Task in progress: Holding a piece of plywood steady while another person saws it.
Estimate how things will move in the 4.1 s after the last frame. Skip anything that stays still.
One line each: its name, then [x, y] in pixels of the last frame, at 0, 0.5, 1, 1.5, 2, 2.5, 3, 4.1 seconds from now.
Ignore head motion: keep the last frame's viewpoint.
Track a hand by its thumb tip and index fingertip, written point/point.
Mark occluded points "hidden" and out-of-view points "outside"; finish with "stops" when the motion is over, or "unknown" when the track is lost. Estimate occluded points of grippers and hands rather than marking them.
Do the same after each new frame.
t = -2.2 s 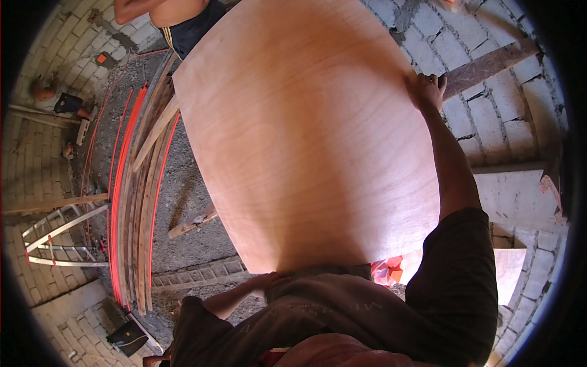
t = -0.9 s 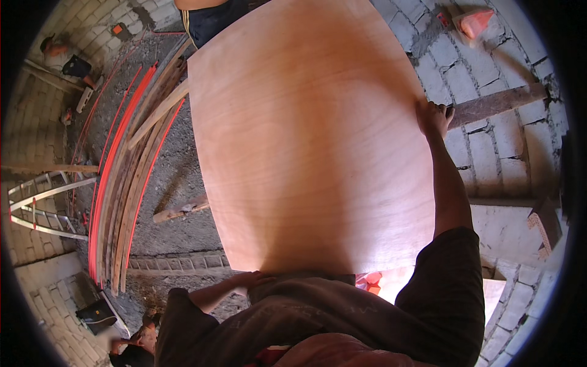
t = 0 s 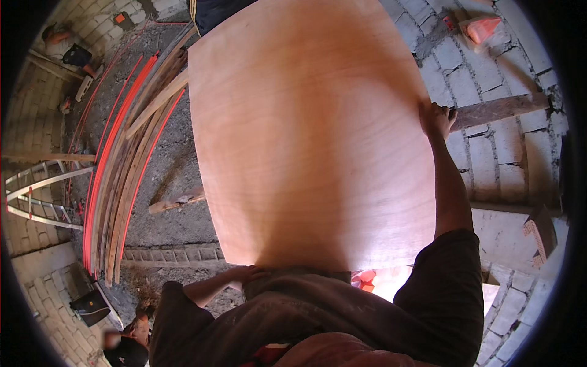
large plywood sheet: [312, 127] [305, 133] [308, 139] [309, 140] [307, 126] [307, 128] [308, 124] [310, 120]
left hand: [248, 289]/[270, 274] [246, 266]/[244, 252] [234, 232]/[225, 234] [244, 243]/[232, 247] [240, 244]/[248, 247] stops

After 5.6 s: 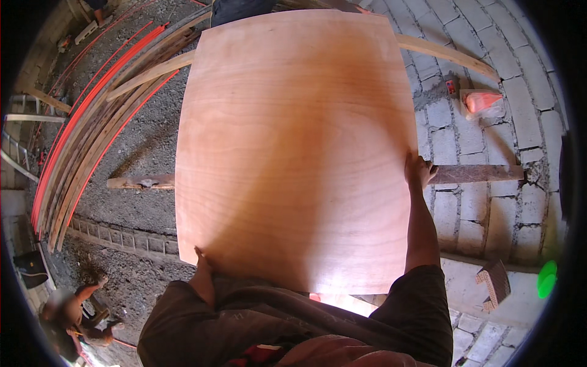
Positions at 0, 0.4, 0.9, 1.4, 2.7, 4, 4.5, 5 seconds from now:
large plywood sheet: [298, 145] [298, 146] [298, 147] [298, 148] [297, 151] [298, 150] [297, 150] [302, 160]
left hand: [195, 245]/[210, 249] [195, 245]/[210, 248] [195, 247]/[210, 249] [195, 248]/[211, 249] [196, 249]/[211, 251] [198, 249]/[213, 252] [198, 250]/[212, 251] [197, 259]/[213, 259]
right hand: [410, 153]/[417, 162] [409, 153]/[418, 162] [410, 154]/[419, 162] [409, 154]/[419, 162] [409, 153]/[418, 162] [410, 153]/[419, 162] [413, 155]/[422, 158] [413, 142]/[420, 148]

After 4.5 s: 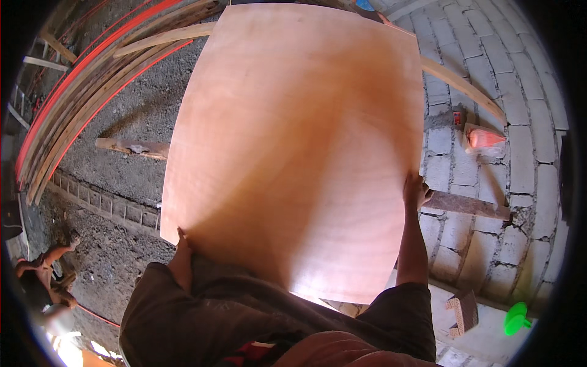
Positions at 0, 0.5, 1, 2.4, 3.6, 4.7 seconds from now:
large plywood sheet: [299, 145] [302, 156] [306, 160] [301, 167] [300, 165] [297, 163]
right hand: [410, 174]/[418, 179] [414, 162]/[418, 170] [412, 159]/[412, 168] [416, 160]/[418, 173] stops

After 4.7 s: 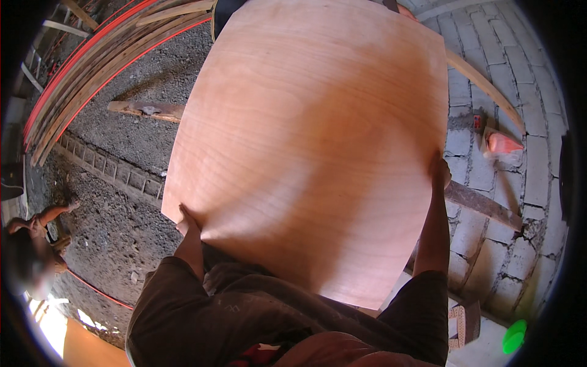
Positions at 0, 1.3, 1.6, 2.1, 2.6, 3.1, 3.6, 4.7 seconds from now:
large plywood sheet: [314, 139] [314, 136] [313, 138] [313, 138] [313, 137] [314, 136] [325, 134] [326, 139]

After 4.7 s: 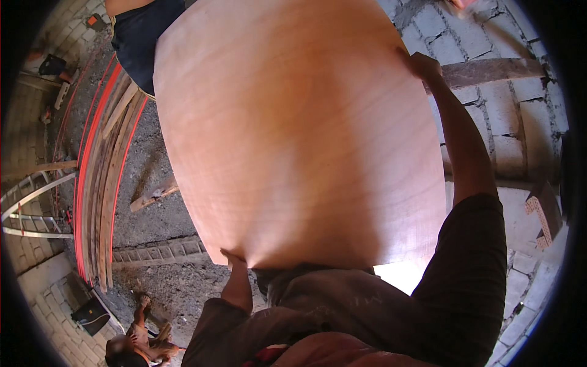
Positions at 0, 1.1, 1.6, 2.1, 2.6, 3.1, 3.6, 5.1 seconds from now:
large plywood sheet: [293, 117] [289, 116] [283, 119] [282, 121] [282, 124] stops

